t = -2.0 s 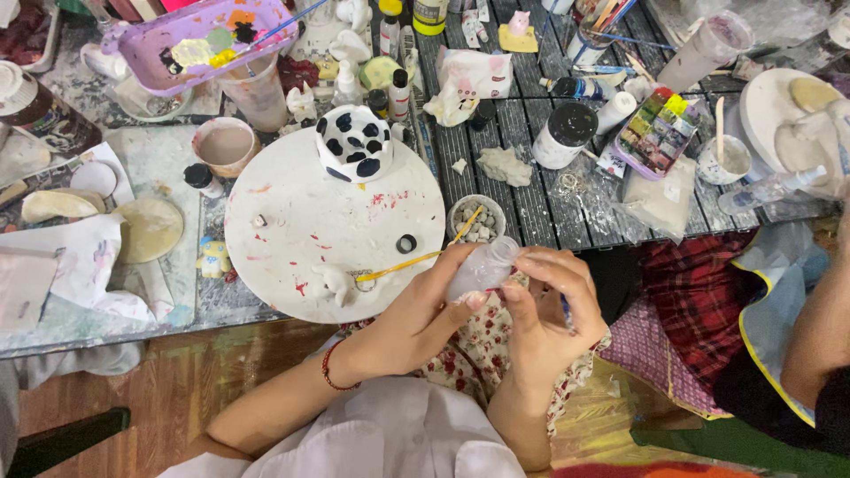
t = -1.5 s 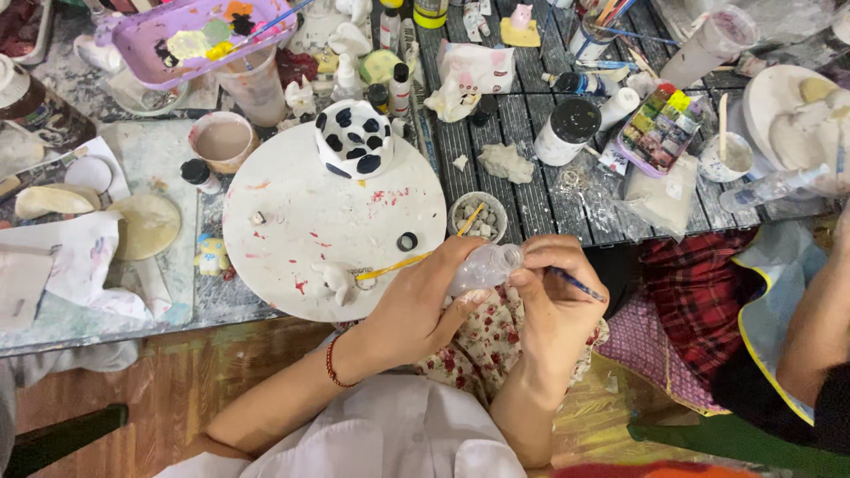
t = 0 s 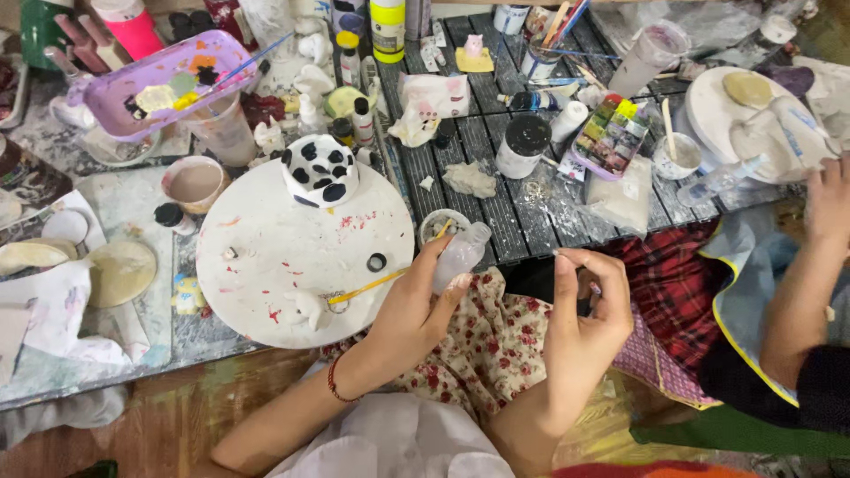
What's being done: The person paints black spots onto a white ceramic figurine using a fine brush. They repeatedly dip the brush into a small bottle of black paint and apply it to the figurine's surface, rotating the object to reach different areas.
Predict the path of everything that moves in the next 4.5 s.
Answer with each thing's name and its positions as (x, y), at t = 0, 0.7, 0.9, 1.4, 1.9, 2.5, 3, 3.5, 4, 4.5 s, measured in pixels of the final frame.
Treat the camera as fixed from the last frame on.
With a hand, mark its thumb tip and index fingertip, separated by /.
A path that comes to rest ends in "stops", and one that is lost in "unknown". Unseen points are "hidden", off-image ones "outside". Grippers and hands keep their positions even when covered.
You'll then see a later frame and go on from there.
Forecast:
small clear plastic bottle: (460, 256) (471, 261) (479, 263) (498, 249) (478, 246) (460, 243) (384, 201) (264, 246) (224, 240) (230, 218)
blue-handled paintbrush: hidden (557, 297) (549, 295) hidden hidden hidden hidden (596, 314) (545, 261) (538, 232)
left hand: (461, 286)/(449, 243) (476, 289)/(464, 245) (479, 287)/(471, 241) (483, 277)/(473, 223) (472, 277)/(456, 227) (464, 270)/(446, 227) (399, 232)/(380, 195) (290, 255)/(280, 235) (247, 240)/(240, 229) (252, 218)/(246, 208)
right hand: (560, 264)/(566, 263) (521, 271)/(533, 259) (501, 267)/(521, 254) (526, 257)/(540, 257) (504, 244)/(517, 248) (532, 239)/(536, 239) (595, 233)/(608, 233) (577, 263)/(550, 277) (595, 273)/(548, 257) (600, 252)/(547, 242)

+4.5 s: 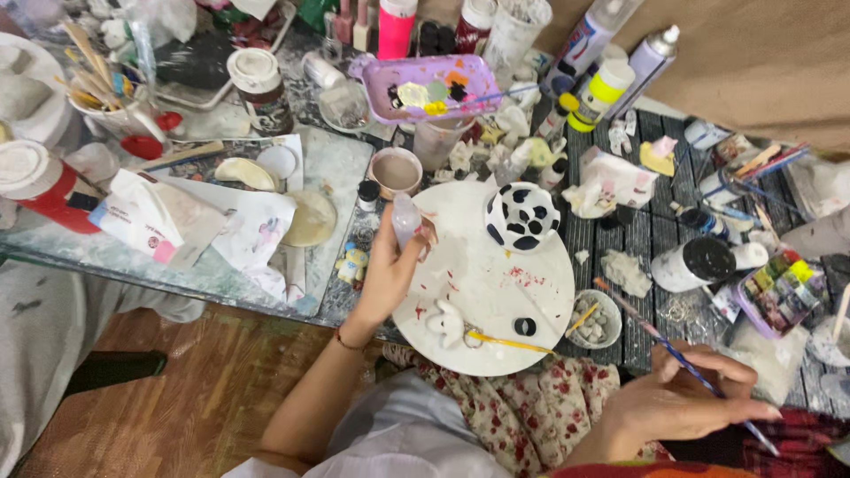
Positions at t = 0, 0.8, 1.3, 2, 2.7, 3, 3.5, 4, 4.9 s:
small clear plastic bottle: (406, 220) (422, 213) (430, 203) (430, 199) (398, 181) (403, 247) (461, 334) (453, 328) (453, 324)
blue-handled paintbrush: (684, 362) (616, 336) (615, 353) (557, 385) (578, 383) (550, 386) (591, 411) (602, 435) (646, 357)
round white turntable: (478, 279) (468, 291) (456, 290) (456, 290) (456, 290) (456, 290) (449, 285) (459, 284) (459, 284)
white ceramic figurine with black spots: (522, 216) (522, 216) (522, 216) (522, 216) (522, 216) (522, 216) (521, 323) (515, 340) (515, 340)
left hand: (424, 229)/(423, 218) (438, 227)/(432, 212) (440, 226)/(443, 208) (435, 222)/(445, 209) (416, 197)/(415, 175) (418, 266)/(416, 240) (479, 356)/(482, 332) (467, 351)/(471, 325) (464, 345)/(468, 318)
right hand: (758, 419)/(689, 376) (646, 334)/(635, 343) (644, 357)/(634, 364) (569, 404)/(565, 396) (581, 421)/(589, 403) (547, 422)/(555, 395) (614, 428)/(615, 425) (628, 457)/(634, 449) (663, 374)/(654, 375)

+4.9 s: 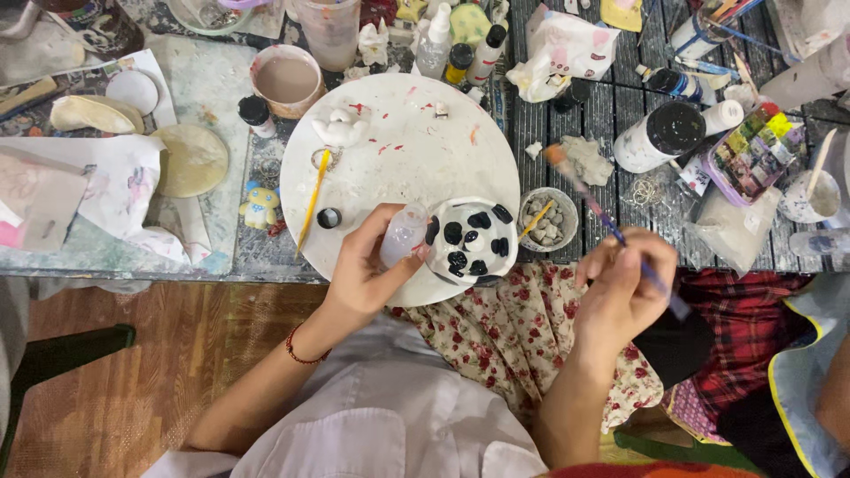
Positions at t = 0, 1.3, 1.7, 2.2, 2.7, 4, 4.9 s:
small clear plastic bottle: (404, 235) (402, 231) (404, 234) (405, 235) (401, 236) (277, 180) (320, 182)
blue-handled paintbrush: (616, 234) (559, 175) (555, 172) (565, 174) (622, 206) (375, 74) (271, 123)
left hand: (419, 256)/(419, 226) (419, 251)/(416, 217) (423, 253)/(421, 222) (422, 253)/(421, 221) (419, 254)/(416, 222) (309, 191)/(300, 167) (328, 205)/(321, 160)
right hand: (634, 249)/(624, 251) (586, 164)/(568, 170) (582, 154)/(567, 163) (596, 160)/(582, 172) (666, 207)/(642, 206) (373, 83)/(372, 73) (433, 214)/(445, 181)

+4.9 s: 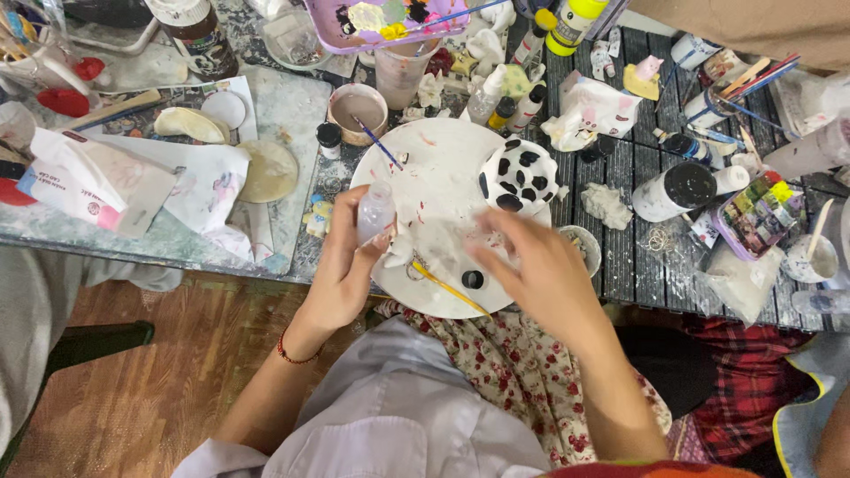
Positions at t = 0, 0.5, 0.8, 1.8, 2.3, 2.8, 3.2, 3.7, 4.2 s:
small clear plastic bottle: (376, 214) (475, 222) (491, 226) (521, 256) (526, 270) (488, 221) (484, 249) (495, 266) (557, 265)
black bottle cap: (473, 279) (479, 267) (521, 247) (573, 259) (585, 271) (518, 264) (512, 265) (504, 266) (495, 268)
left hand: (380, 234)/(378, 195) (469, 243)/(471, 197) (478, 249)/(488, 199) (504, 273)/(526, 227) (521, 283)/(536, 242) (476, 239)/(493, 208) (476, 270)/(482, 227) (480, 291)/(485, 234) (394, 167)/(411, 129)
right hand: (471, 251)/(483, 223) (476, 282)/(479, 259) (514, 262)/(520, 234) (566, 270)/(567, 236) (578, 278)/(573, 246) (513, 276)/(517, 247) (475, 289)/(503, 238) (492, 281)/(510, 245) (533, 280)/(563, 257)

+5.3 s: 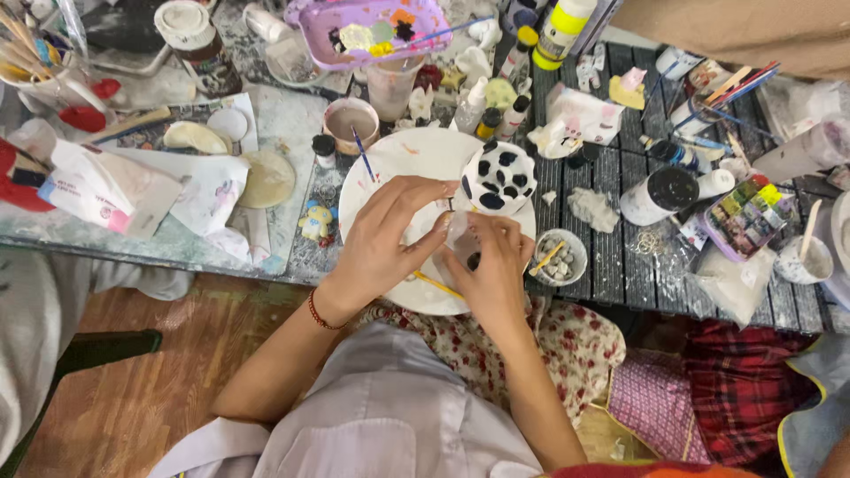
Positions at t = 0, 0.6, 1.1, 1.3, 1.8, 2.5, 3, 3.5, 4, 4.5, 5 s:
small clear plastic bottle: (460, 232) (451, 216) stops
black bottle cap: (474, 262) (474, 262) (474, 262) (471, 237) (500, 284) (460, 256) (460, 255) (480, 249) stops
small white bottle stopper: (448, 203) (481, 232) (435, 253) (439, 256) (445, 261) (455, 265) (466, 258) (465, 254) (472, 258) stops
left hand: (448, 220)/(449, 182) (470, 253)/(464, 201) (432, 272)/(424, 229) (435, 277)/(427, 234) (439, 281)/(432, 240) (451, 288)/(451, 238) (456, 278)/(458, 227) (454, 275)/(443, 224) (463, 274)/(468, 234) (463, 277)/(473, 235) (461, 279)/(464, 232)
right hand: (442, 253)/(468, 216) (475, 271)/(487, 250) (459, 262)/(478, 225) (461, 258)/(475, 238) (491, 310)/(503, 286) (464, 288)/(471, 256) (461, 286)/(468, 258) (469, 275)/(476, 248) (465, 285)/(485, 241) (467, 288)/(485, 239) (464, 277)/(479, 249)

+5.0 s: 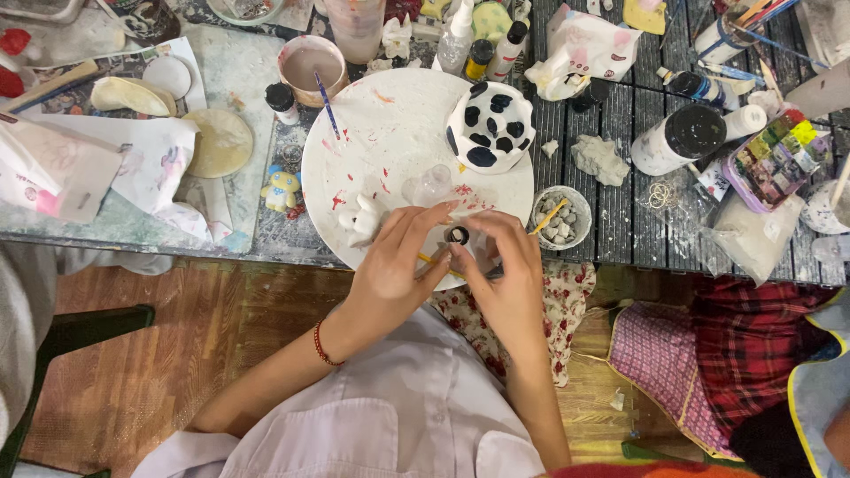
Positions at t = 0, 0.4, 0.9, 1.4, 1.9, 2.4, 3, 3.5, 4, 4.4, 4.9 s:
black bottle cap: (458, 235) (454, 234) (452, 234) (454, 233) (452, 234) (446, 235) (382, 247) (394, 246) (459, 251) (460, 247) (453, 245)
small white bottle stopper: (457, 235) hidden hidden hidden hidden hidden (386, 241) (399, 241) hidden hidden hidden
left hand: (448, 256)/(450, 204) (452, 253)/(451, 205) (449, 252)/(451, 204) (453, 254)/(452, 207) (451, 251)/(452, 207) (447, 254)/(447, 207) (388, 270)/(376, 217) (397, 272)/(393, 220) (452, 270)/(470, 234) (450, 267)/(468, 226) (447, 264)/(456, 228)
right hand: (453, 252)/(468, 221) (466, 239)/(468, 225) (468, 246)/(464, 224) (467, 244)/(467, 230) (464, 243)/(464, 230) (457, 240)/(462, 231) (400, 247)/(402, 230) (410, 248)/(415, 234) (471, 253)/(484, 243) (473, 254)/(483, 242) (466, 253)/(477, 240)

